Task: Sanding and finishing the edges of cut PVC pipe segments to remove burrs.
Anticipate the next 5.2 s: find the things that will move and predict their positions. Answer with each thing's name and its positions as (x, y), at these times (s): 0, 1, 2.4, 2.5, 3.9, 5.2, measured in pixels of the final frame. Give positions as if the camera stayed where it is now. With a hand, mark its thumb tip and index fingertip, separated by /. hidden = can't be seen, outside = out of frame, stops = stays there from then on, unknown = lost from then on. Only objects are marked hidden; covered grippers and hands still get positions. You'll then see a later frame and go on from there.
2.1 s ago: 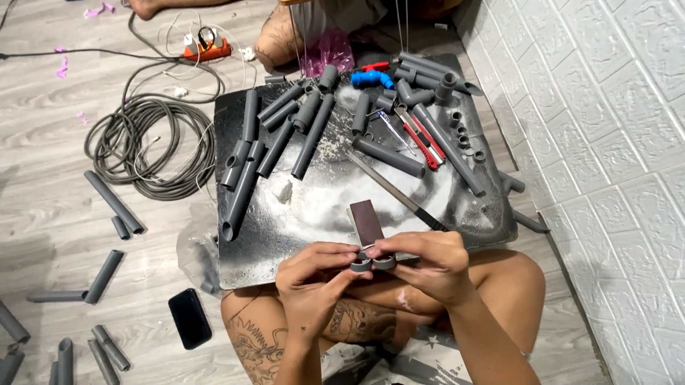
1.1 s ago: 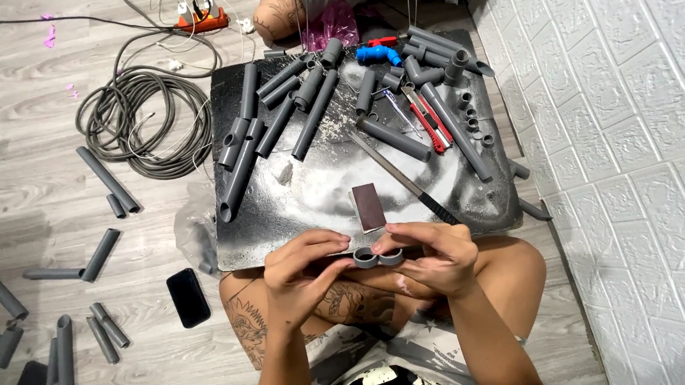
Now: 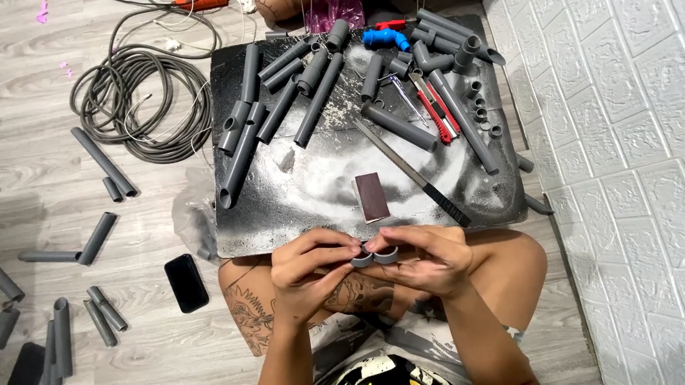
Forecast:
short gray PVC ring: (362, 259) (363, 260) (364, 264) (364, 264) (358, 216) (372, 191)
short gray PVC ring: (386, 255) (388, 265) (390, 266) (390, 266) (429, 183) (430, 183)
left hand: (356, 264)/(356, 251) (357, 265)/(357, 255) (346, 277)/(352, 247) (346, 279)/(355, 247) (356, 220)/(352, 214) (367, 206)/(360, 181)
right hand: (368, 273)/(383, 231) (377, 274)/(380, 257) (378, 273)/(407, 213) (379, 273)/(406, 214) (395, 209)/(394, 185) (371, 200)/(362, 192)

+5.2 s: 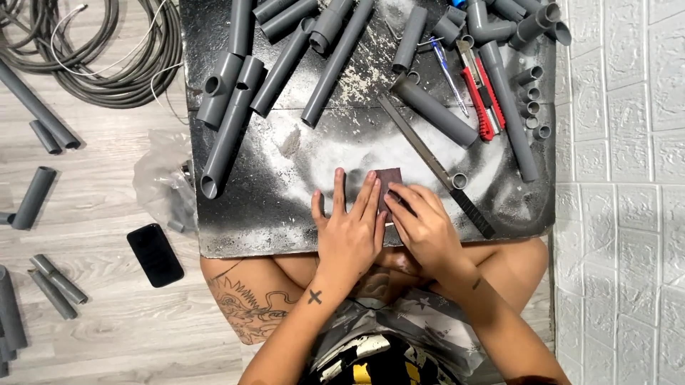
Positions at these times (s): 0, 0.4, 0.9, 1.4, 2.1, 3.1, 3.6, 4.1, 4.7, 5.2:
short gray PVC ring: (394, 197) (399, 209) (399, 208) (393, 193) (395, 199) (406, 205) (398, 197) (404, 208) (390, 202) (397, 205)
right hand: (391, 206)/(383, 197) (395, 221)/(386, 208) (396, 219)/(387, 206) (388, 203)/(380, 191) (391, 207)/(382, 195) (400, 215)/(405, 196) (402, 211)/(401, 198) (398, 213)/(399, 193) (393, 210)/(398, 198) (392, 212)/(392, 195)

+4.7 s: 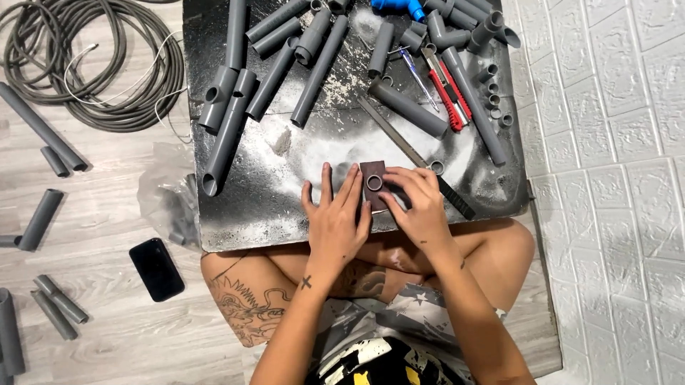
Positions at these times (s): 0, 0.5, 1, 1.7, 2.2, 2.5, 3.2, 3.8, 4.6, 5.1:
right hand: (378, 190)/(382, 178) (378, 195)/(376, 178) (381, 191)/(377, 178) (377, 189)/(374, 182) (374, 188)/(371, 184) (376, 186)/(370, 184) (383, 189)/(381, 184) (379, 187)/(377, 183) (373, 191)/(368, 188) (380, 194)/(377, 192)

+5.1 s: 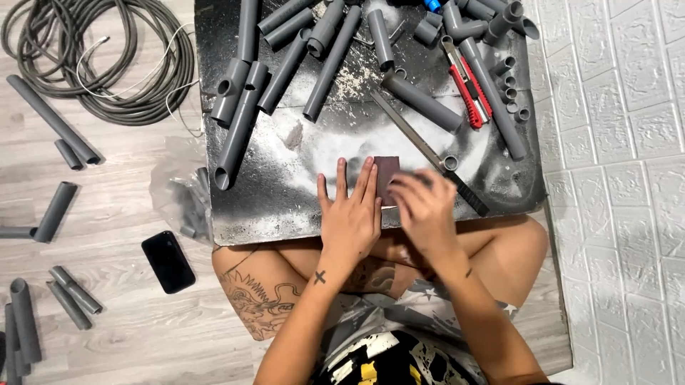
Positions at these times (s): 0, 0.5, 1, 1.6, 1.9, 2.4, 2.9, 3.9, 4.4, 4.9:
short gray PVC ring: (395, 186) (396, 171) (386, 177) (399, 185) (407, 170) (385, 187) (391, 162) (387, 194) (396, 166) (409, 180)
right hand: (392, 190)/(388, 187) (390, 176)/(389, 174) (380, 180)/(383, 174) (393, 191)/(396, 183) (399, 175)/(401, 166) (380, 193)/(382, 187) (385, 164)/(387, 162) (382, 201)/(384, 198) (392, 170)/(393, 167) (403, 184)/(411, 185)

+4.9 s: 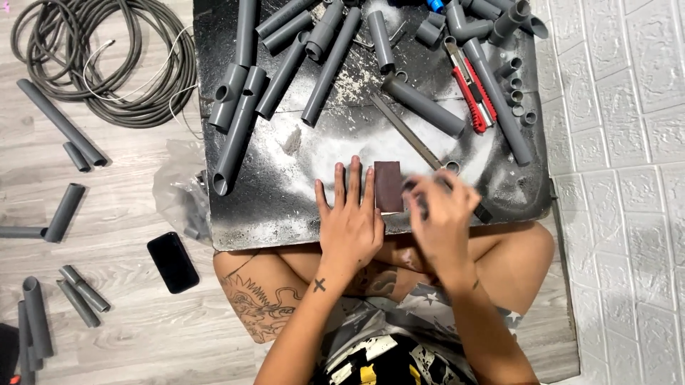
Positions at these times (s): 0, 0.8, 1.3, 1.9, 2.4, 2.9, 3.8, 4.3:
short gray PVC ring: (409, 187) (391, 200) (395, 175) (386, 183) (411, 179) (385, 188) (402, 191) (391, 171)
right hand: (403, 191)/(411, 193) (385, 203)/(392, 203) (390, 177)/(395, 172) (376, 187)/(382, 183) (402, 182)/(409, 177) (381, 191)/(383, 181) (398, 195)/(401, 187) (388, 174)/(392, 176)

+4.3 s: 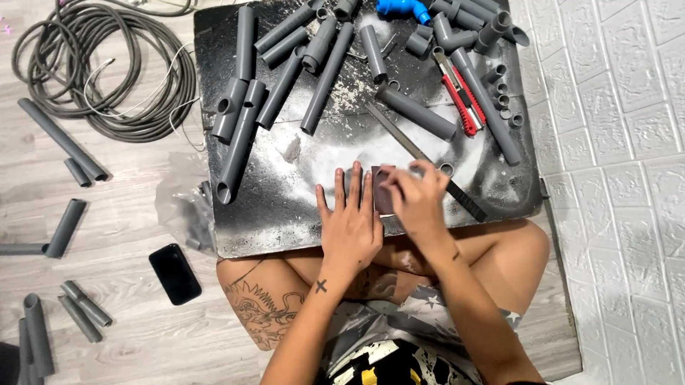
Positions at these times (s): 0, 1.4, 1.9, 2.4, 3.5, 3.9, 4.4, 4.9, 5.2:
short gray PVC ring: (384, 178) (482, 342) outside (443, 254) (414, 269) (411, 264) (400, 246) (392, 241) (227, 203)
short gray PVC ring: (446, 170) (446, 170) (446, 170) (446, 170) (446, 170) (446, 170) (444, 160) (355, 145) (326, 112)
left hand: (376, 214)/(368, 175) (370, 212)/(361, 185) (367, 212)/(357, 184) (369, 212)/(357, 183) (409, 292)/(404, 286) (402, 269)/(401, 260) (394, 247)/(396, 244) (386, 241)/(387, 237) (220, 201)/(212, 200)
right hand: (382, 180)/(386, 181) (476, 357)/(525, 360) outside (468, 268)/(455, 228) (421, 271)/(427, 257) (422, 253)/(422, 236) (438, 168)/(444, 163) (443, 180)/(432, 178) (341, 168)/(339, 147)

